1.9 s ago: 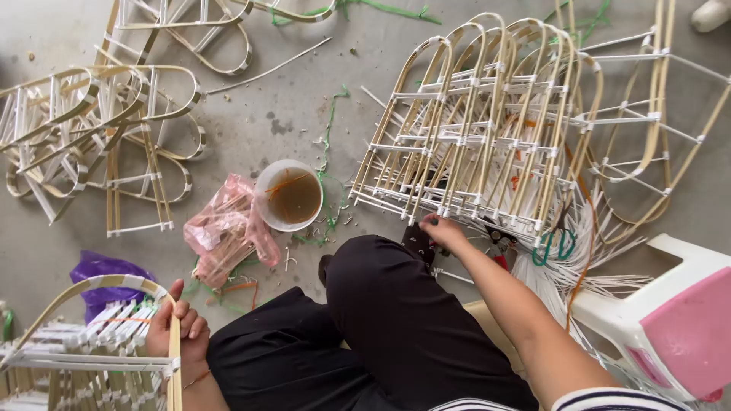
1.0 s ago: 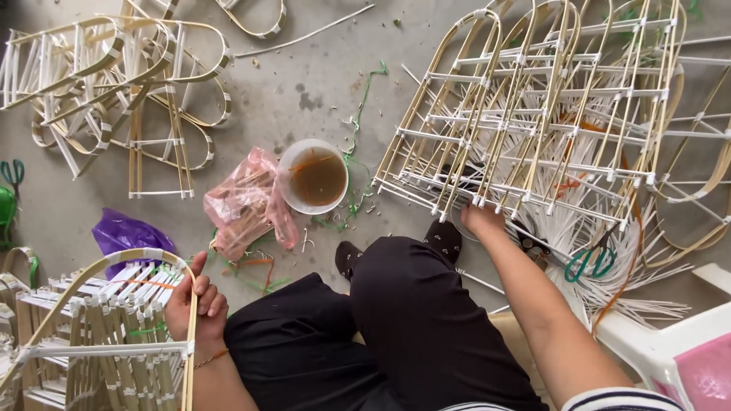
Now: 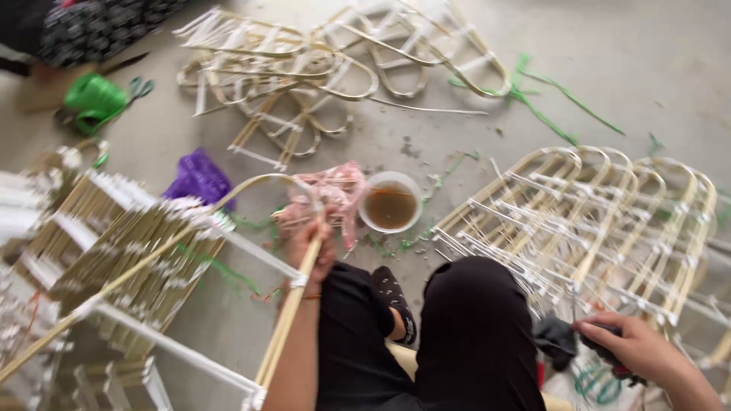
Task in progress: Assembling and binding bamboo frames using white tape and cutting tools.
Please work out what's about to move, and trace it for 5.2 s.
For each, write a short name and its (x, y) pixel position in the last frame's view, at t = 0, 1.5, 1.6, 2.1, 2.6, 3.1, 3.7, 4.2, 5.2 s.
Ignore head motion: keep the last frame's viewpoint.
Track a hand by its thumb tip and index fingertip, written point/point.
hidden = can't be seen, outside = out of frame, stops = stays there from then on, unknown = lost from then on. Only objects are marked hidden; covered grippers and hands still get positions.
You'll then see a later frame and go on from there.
U-shaped bamboo frame with white crossbars: (194, 314) (532, 208) (543, 212) (558, 180) (485, 139) (435, 181) (428, 178) (432, 182) (472, 211)
dark gray and red work glove: (588, 340) (460, 321) (472, 317) (521, 298) (474, 308) (483, 306) (479, 300) (478, 308) (524, 286)
left hand: (316, 222)/(333, 210) (389, 247)/(382, 243) (398, 254)/(387, 249) (410, 265)/(399, 245) (402, 260)/(408, 254) (391, 256)/(386, 231) (368, 246)/(395, 245) (365, 246)/(389, 247) (390, 251)/(409, 246)
right hand: (582, 323)/(579, 329) (448, 289)/(460, 254) (471, 265)/(467, 253) (524, 259)/(519, 254) (457, 297)/(457, 281) (468, 303)/(466, 294) (473, 304)/(462, 287) (462, 310)/(457, 290) (509, 252)/(507, 248)

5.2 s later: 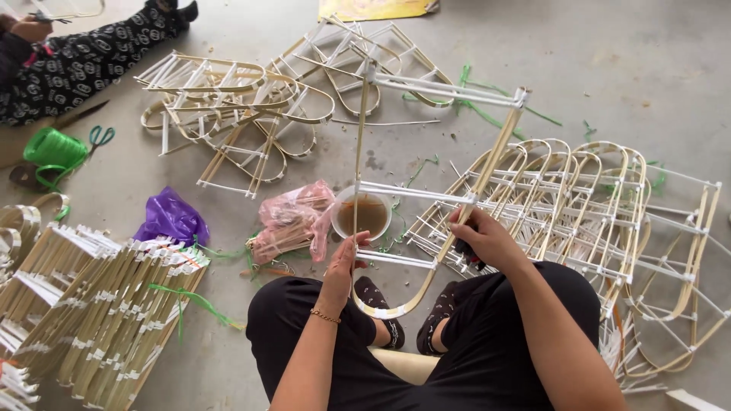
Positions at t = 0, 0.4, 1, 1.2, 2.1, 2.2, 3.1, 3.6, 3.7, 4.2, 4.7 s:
U-shaped bamboo frame with white crossbars: (418, 194) (392, 239) (395, 253) (393, 253) (390, 258) (381, 255) (289, 245) (291, 291) (292, 301) (332, 346) (379, 404)
dark gray and red work glove: (468, 250) (457, 251) (457, 262) (455, 260) (460, 271) (451, 267) outside stops
red-handled pruning shears: hidden hidden hidden hidden hidden hidden (565, 346) (565, 346) (565, 346) (598, 366) (518, 337)
left hand: (349, 241)/(367, 235) (331, 232)/(343, 217) (314, 232)/(325, 219) (311, 232)/(324, 222) (307, 232)/(326, 228) (300, 235)/(315, 232) (260, 162)/(279, 175) unknown
right hand: (454, 225)/(453, 223) (443, 253)/(443, 245) (445, 264)/(447, 255) (444, 265)/(446, 257) (447, 278)/(453, 265) (440, 279)/(442, 263) outside (563, 354)/(578, 343) (569, 354)/(580, 346) (619, 359)/(614, 354) (537, 372)/(557, 325)

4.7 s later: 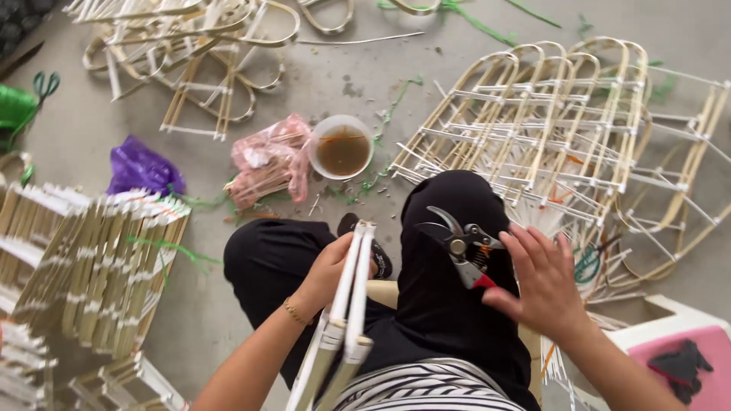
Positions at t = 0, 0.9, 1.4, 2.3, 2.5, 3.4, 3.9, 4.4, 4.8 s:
U-shaped bamboo frame with white crossbars: (337, 331) (353, 349) (348, 348) (347, 342) (349, 340) (350, 338) (351, 336) (329, 321) (312, 328)
red-handled pruning shears: (466, 253) (443, 296) (431, 301) (436, 281) (434, 280) (431, 282) (428, 274) (465, 234) (465, 185)
left hand: (364, 246)/(370, 251) (378, 272)/(390, 279) (375, 272)/(386, 280) (370, 270)/(387, 256) (371, 271)/(388, 255) (376, 273)/(388, 263) (373, 269)/(383, 261) (314, 224)/(320, 204) (260, 290)/(249, 221)
right hand: (488, 283)/(503, 236) (457, 323)/(454, 301) (447, 326)/(450, 315) (471, 317)/(448, 249) (467, 320)/(444, 250) (461, 322)/(436, 250) (455, 305)/(432, 243) (457, 283)/(445, 241) (429, 238)/(422, 206)

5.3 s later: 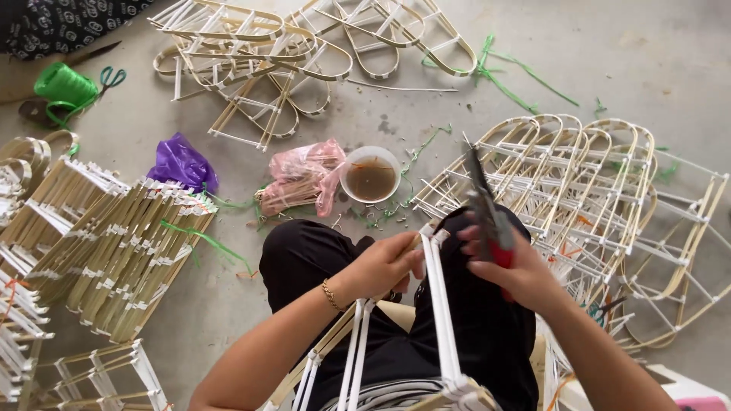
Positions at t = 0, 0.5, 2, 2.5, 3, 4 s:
U-shaped bamboo frame with white crossbars: (388, 337) (379, 312) (389, 302) (375, 310) (375, 313) (381, 332)
red-handled pruning shears: (489, 223) (566, 305) hidden hidden (538, 253) (517, 286)
left hand: (423, 255)/(430, 248) (404, 224)/(412, 188) (416, 211)/(419, 214) (389, 205)/(394, 208) (410, 258)/(417, 258) (410, 262)/(414, 265)
right hand: (473, 267)/(474, 222) (545, 320)/(549, 312) unknown

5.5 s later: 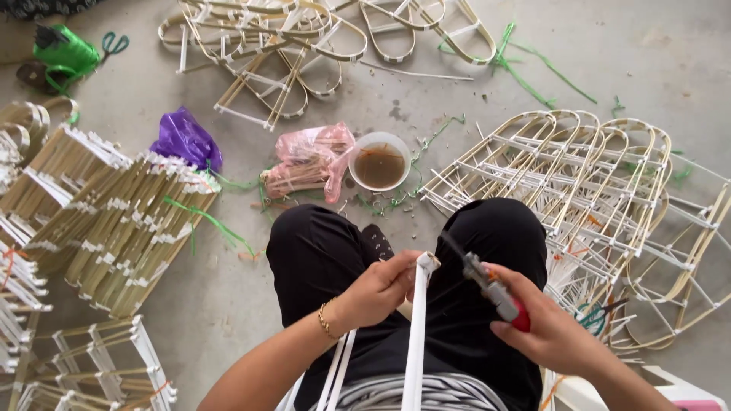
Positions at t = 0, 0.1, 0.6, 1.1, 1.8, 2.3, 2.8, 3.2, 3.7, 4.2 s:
U-shaped bamboo frame with white crossbars: (383, 348) (382, 345) (378, 346) (379, 347) (385, 330) (442, 322) (372, 313) (493, 165) (436, 131) (415, 128)
dark gray and red work glove: hidden hidden hidden hidden outside outside outside (674, 304) (396, 193) (428, 190)
red-handled pruning shears: (491, 288) (477, 295) (468, 295) (465, 281) (550, 273) (541, 337) (539, 349) hidden hidden hidden
left hand: (415, 276)/(431, 262) (414, 275)/(431, 265) (417, 281)/(432, 272) (415, 278)/(430, 270) (429, 236)/(437, 232) (442, 257)/(456, 213) (242, 316)/(241, 297) (364, 258)/(367, 232) (381, 243)/(387, 224) (366, 243)/(373, 236)
right hand: (490, 330)/(482, 273) (492, 335)/(478, 268) (495, 335)/(473, 265) (480, 306)/(479, 278) (546, 309)/(541, 292) (540, 353)/(545, 359) outside (668, 297)/(670, 289) (386, 205)/(393, 183) (422, 189)/(416, 163)

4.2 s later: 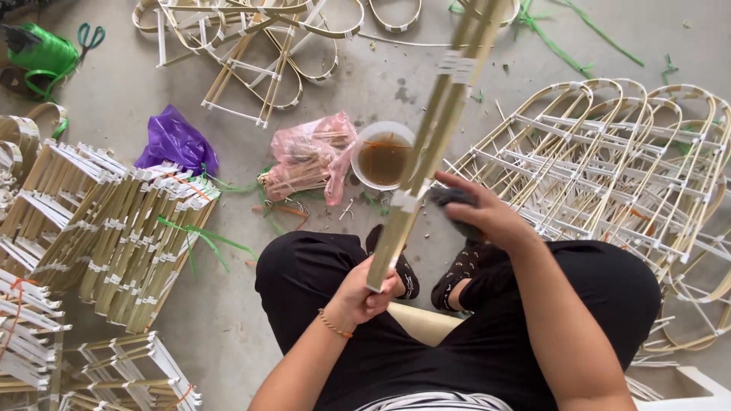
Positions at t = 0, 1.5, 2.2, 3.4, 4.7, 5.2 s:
U-shaped bamboo frame with white crossbars: (440, 126) (387, 216) (390, 268) (375, 268) (465, 219) (466, 199)
dark gray and red work glove: (457, 209) (463, 202) (459, 224) (430, 235) (484, 182) (449, 195)
left hand: (387, 266)/(396, 256) (366, 274)/(392, 290) (405, 266)/(412, 272) (401, 246)/(408, 260) (388, 274)/(404, 282) (399, 266)/(406, 277)
right hand: (450, 205)/(442, 170) (453, 180)/(440, 194) (426, 193)/(425, 199) (411, 220)/(414, 231) (470, 170)/(459, 188) (425, 191)/(434, 208)

